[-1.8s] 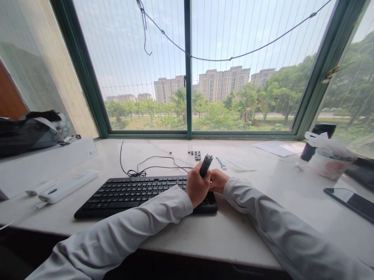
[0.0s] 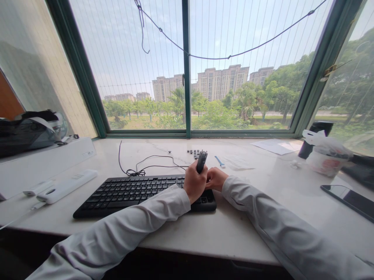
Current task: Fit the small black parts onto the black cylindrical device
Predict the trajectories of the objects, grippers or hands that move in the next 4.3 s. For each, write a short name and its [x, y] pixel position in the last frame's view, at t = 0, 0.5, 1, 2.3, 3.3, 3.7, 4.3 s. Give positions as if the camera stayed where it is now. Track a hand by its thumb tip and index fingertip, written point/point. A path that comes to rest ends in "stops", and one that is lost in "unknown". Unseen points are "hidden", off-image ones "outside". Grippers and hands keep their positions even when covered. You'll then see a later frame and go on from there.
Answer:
black keycap puller: [200, 164] [206, 167] [181, 149] [190, 152] [179, 150] [184, 149] [193, 147]
small black keycap: hidden hidden [197, 188] [203, 158] [181, 154] hidden hidden
left hand: [204, 165]/[204, 171] [209, 171]/[210, 172] [190, 151]/[185, 157] [204, 160]/[202, 158] [186, 158]/[185, 155] [186, 157]/[184, 154] [192, 154]/[191, 152]
right hand: [198, 190]/[203, 189] [199, 188]/[204, 186] [196, 190]/[197, 187] [204, 161]/[200, 159] [211, 156]/[208, 161] [208, 160]/[208, 165] [209, 162]/[209, 166]

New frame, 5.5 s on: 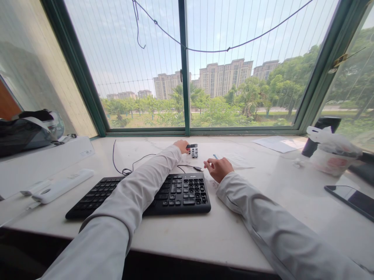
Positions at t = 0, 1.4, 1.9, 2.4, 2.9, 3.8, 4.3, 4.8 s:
black keycap puller: [192, 146] [191, 142] [192, 144] [191, 144] [193, 143] [191, 141] [181, 134] [178, 150]
left hand: [189, 153]/[189, 151] [191, 148]/[188, 146] [191, 150]/[189, 148] [190, 150]/[188, 148] [191, 149]/[189, 147] [192, 147]/[189, 145] [191, 135]/[192, 141] [188, 146]/[190, 152]
right hand: [205, 163]/[206, 167] [205, 163]/[206, 167] [205, 163]/[206, 167] [205, 163]/[206, 168] [205, 163]/[206, 168] [205, 163]/[206, 168] [203, 162]/[205, 167] [189, 174]/[190, 179]

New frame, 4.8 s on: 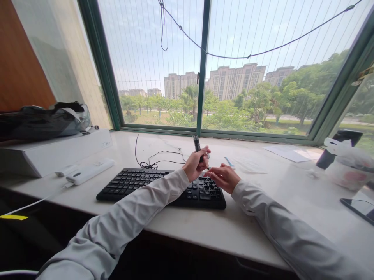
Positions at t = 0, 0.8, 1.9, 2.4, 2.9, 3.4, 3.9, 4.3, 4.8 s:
black keycap puller: [198, 149] [199, 154] [216, 164] [218, 167] [216, 164] [218, 166] [217, 165] [214, 166] [223, 174]
left hand: [209, 146]/[209, 152] [209, 153]/[204, 160] [229, 169]/[222, 176] [229, 173]/[219, 179] [229, 167]/[219, 177] [228, 170]/[222, 177] [226, 169]/[221, 178] [220, 168]/[219, 175] [223, 177]/[223, 179]
right hand: [207, 172]/[206, 178] [205, 181]/[207, 184] [219, 166]/[222, 176] [219, 167]/[224, 177] [219, 166]/[222, 176] [219, 168]/[222, 177] [219, 169]/[222, 178] [215, 178]/[220, 185] unknown

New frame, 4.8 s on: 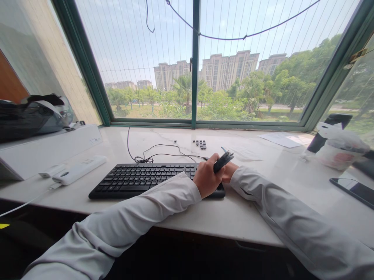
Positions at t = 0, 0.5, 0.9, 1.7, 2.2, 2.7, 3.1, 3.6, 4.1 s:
black keycap puller: [221, 163] [208, 154] [202, 152] [206, 152] [188, 140] [188, 138] [197, 141] [201, 144] [204, 147]
small black keycap: hidden hidden hidden hidden [213, 187] [212, 186] [213, 152] stops
left hand: [221, 166]/[222, 168] [213, 153]/[213, 160] [209, 151]/[208, 160] [213, 152]/[212, 160] [198, 139]/[194, 147] [198, 138]/[194, 146] [207, 142]/[204, 148] [216, 154]/[213, 151] [215, 156]/[214, 150]

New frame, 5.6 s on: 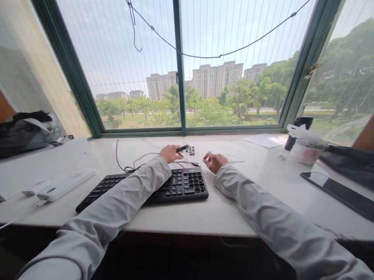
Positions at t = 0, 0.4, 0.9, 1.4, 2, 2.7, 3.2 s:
black keycap puller: [181, 149] [185, 144] [187, 145] [188, 145] [185, 139] [175, 150] [173, 152]
small black keycap: [179, 154] [185, 149] stops
left hand: [183, 158]/[183, 153] [186, 152]/[186, 148] [186, 153]/[187, 149] [187, 153]/[187, 149] [188, 144]/[187, 144] [183, 146]/[183, 152] [182, 149]/[179, 157]
right hand: [204, 161]/[204, 161] [205, 160]/[205, 161] [204, 161]/[205, 161] [204, 162]/[204, 162] [204, 162]/[204, 161] [186, 171]/[185, 175] [186, 175]/[186, 180]

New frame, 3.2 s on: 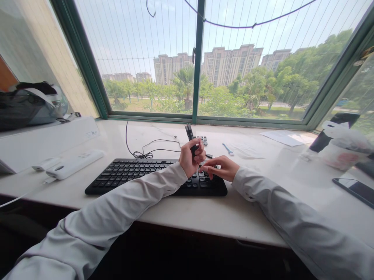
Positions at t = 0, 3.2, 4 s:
black keycap puller: [192, 141] [216, 155] [217, 159]
left hand: [202, 139]/[199, 147] [230, 159]/[222, 168] [226, 160]/[223, 163]
right hand: [204, 167]/[201, 172] [215, 163]/[217, 167] [212, 189]/[206, 180]

